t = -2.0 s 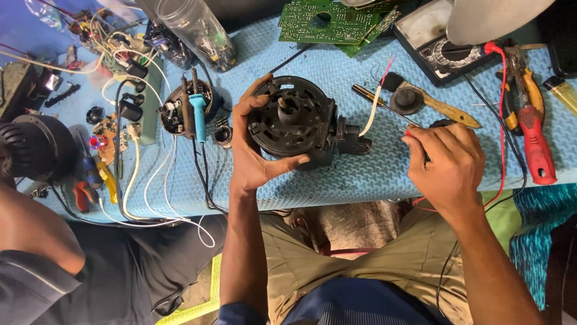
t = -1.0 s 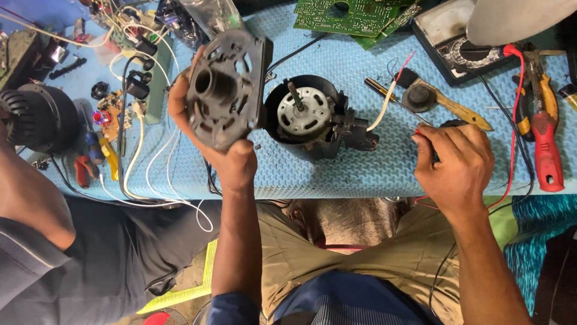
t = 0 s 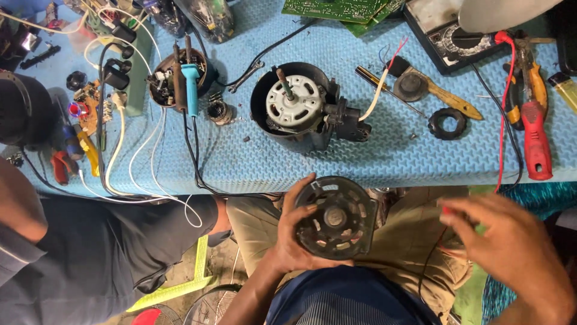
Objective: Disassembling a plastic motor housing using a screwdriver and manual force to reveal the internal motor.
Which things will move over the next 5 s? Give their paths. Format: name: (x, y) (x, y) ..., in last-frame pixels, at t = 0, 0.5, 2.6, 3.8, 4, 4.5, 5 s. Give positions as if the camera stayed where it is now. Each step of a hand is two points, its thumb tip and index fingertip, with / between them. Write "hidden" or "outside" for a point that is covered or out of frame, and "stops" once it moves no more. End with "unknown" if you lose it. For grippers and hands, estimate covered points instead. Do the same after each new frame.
round black slotted motor cover: (334, 218) (367, 221) (456, 105) stops
black plastic housing with motor and cable: (295, 107) (295, 107) (295, 107) (312, 129) (307, 129) (306, 132) (306, 134)
red multimeter test probe: (448, 211) (430, 264) hidden (443, 263) stops
left hand: (346, 267)/(314, 205) (375, 268)/(357, 202) (443, 289)/(467, 271) (323, 175)/(265, 115) (323, 174)/(262, 118) (315, 177)/(266, 122) (315, 175)/(266, 127)
right hand: (445, 227)/(441, 206) (427, 258)/(426, 248) (452, 158)/(468, 136) (458, 165)/(470, 138) (456, 166)/(467, 139) stops

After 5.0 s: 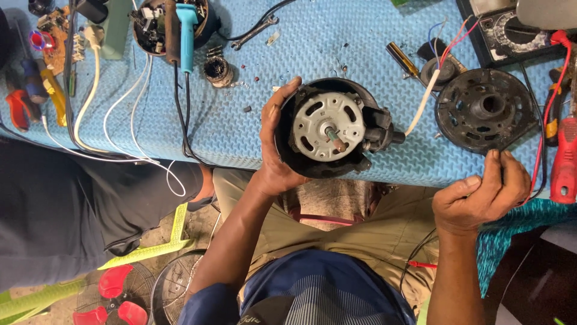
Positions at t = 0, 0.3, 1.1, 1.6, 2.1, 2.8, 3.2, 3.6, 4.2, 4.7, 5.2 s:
black plastic housing with motor and cable: (326, 127) (327, 129) (306, 95) (312, 89) (314, 84) (312, 87) stops
red-handled screwdriver: (568, 140) (568, 140) (568, 140) outside (514, 164) (418, 188) (406, 180) (396, 177) (395, 170) (395, 171) (389, 169)
left hand: (323, 173)/(277, 110) (326, 171)/(278, 112) (324, 146)/(251, 72) (331, 143)/(252, 68) (331, 139)/(262, 61) (334, 142)/(255, 62) (332, 147)/(252, 60) (331, 145)/(252, 61) (332, 147)/(255, 67) stops
right hand: (479, 180)/(494, 152) (479, 180)/(494, 154) (532, 192)/(546, 181) (576, 175)/outside unknown

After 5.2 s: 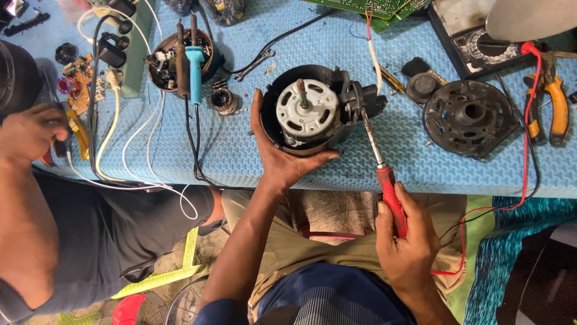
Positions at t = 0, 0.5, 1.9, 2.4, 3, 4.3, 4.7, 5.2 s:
black plastic housing with motor and cable: (306, 109) (305, 107) (316, 115) (316, 116) (316, 117) (316, 120) (321, 124) (318, 128)
red-handled screwdriver: (384, 174) (388, 173) (412, 170) (413, 170) (415, 168) (418, 167) (420, 171) (410, 180)
left hand: (330, 158)/(254, 96) (330, 156)/(255, 96) (336, 153)/(273, 104) (336, 156)/(273, 106) (337, 158)/(273, 106) (337, 162)/(274, 108) (337, 167)/(280, 112) (336, 170)/(279, 113)
right hand: (385, 206)/(402, 189) (389, 207)/(405, 186) (417, 197)/(431, 178) (434, 191)/(407, 174) (433, 191)/(428, 167) (442, 187)/(427, 168) (422, 184)/(430, 175) (435, 194)/(408, 184)

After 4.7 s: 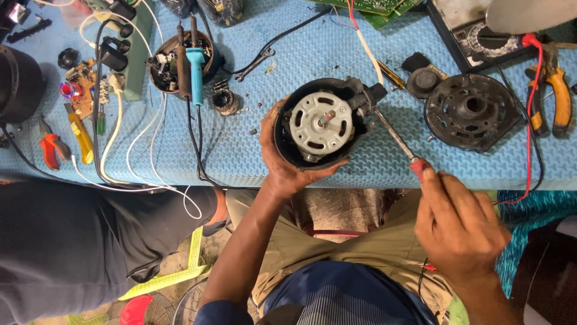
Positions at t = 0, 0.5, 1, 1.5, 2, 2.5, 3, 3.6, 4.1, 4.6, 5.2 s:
black plastic housing with motor and cable: (319, 123) (317, 127) (323, 134) (328, 142) (325, 142) (324, 139) (323, 143) (324, 142) (324, 141) (324, 140) (320, 138)
red-handled screwdriver: (420, 167) (410, 176) (418, 182) (417, 189) (404, 194) (398, 193) (400, 194) (404, 191) (414, 191) (421, 189) (435, 164)
left hand: (336, 165)/(278, 111) (336, 168)/(277, 113) (327, 180)/(280, 121) (320, 187)/(285, 129) (323, 186)/(283, 127) (330, 188)/(293, 125) (331, 187)/(290, 125) (333, 186)/(289, 124) (327, 187)/(284, 126) (326, 186)/(284, 125) (327, 184)/(277, 123)
right hand: (423, 180)/(430, 171) (436, 190)/(408, 180) (421, 201)/(438, 173) (419, 201)/(430, 195) (420, 210)/(414, 192) (427, 207)/(403, 189) (419, 208)/(412, 188) (414, 209)/(425, 183) (419, 199)/(435, 187) (418, 188)/(424, 189) (441, 177)/(445, 165)

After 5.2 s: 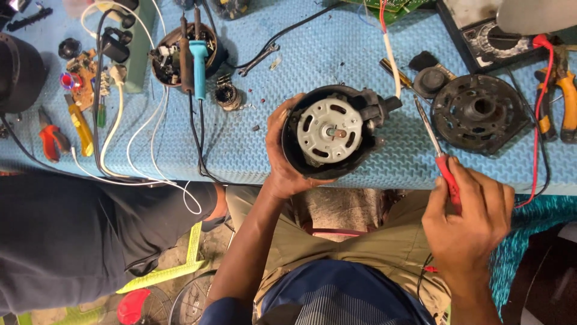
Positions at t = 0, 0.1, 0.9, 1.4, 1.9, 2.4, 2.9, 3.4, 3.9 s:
black plastic housing with motor and cable: (328, 131) (327, 130) (326, 128) (328, 126) (355, 153) (358, 157) (354, 158) (351, 161) (339, 145)
red-handled screwdriver: (442, 162) (442, 156) (426, 119) (432, 125) (423, 122) stops
left hand: (333, 178)/(285, 114) (333, 178)/(285, 113) (338, 173)/(285, 106) (341, 171)/(286, 105) (330, 184)/(318, 129) (347, 178)/(331, 133) (340, 192)/(317, 128) (321, 197)/(304, 109) (315, 184)/(280, 109)
right hand: (448, 175)/(454, 162) (450, 169)/(453, 155) (420, 130)/(426, 120) (425, 120)/(423, 112) (347, 170)/(353, 153) (379, 163)/(376, 161) (363, 176)/(362, 167) (375, 184)/(382, 165) (387, 177)/(384, 172)

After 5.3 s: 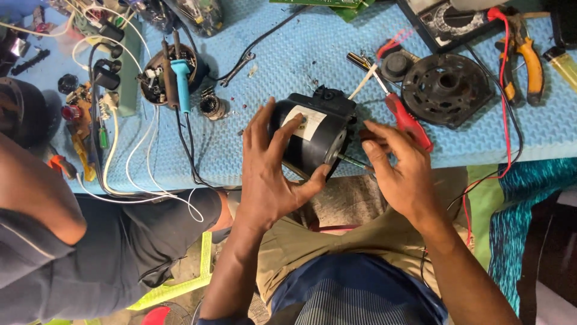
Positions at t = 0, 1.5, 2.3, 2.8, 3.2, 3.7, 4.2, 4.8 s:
black plastic housing with motor and cable: (309, 135) (278, 150) (281, 149) stops
left hand: (328, 167)/(302, 119) (249, 201)/(249, 132) (257, 201)/(257, 130) (257, 201)/(258, 129) (262, 191)/(263, 132) (257, 188)/(260, 130) (264, 192)/(261, 134) (263, 192)/(260, 134)
right hand: (369, 144)/(368, 123) (345, 126)/(349, 118) (361, 119)/(362, 113) (350, 136)/(355, 132) (381, 120)/(380, 114) (361, 128)/(359, 129) (385, 124)/(378, 116) (386, 112)/(378, 97)

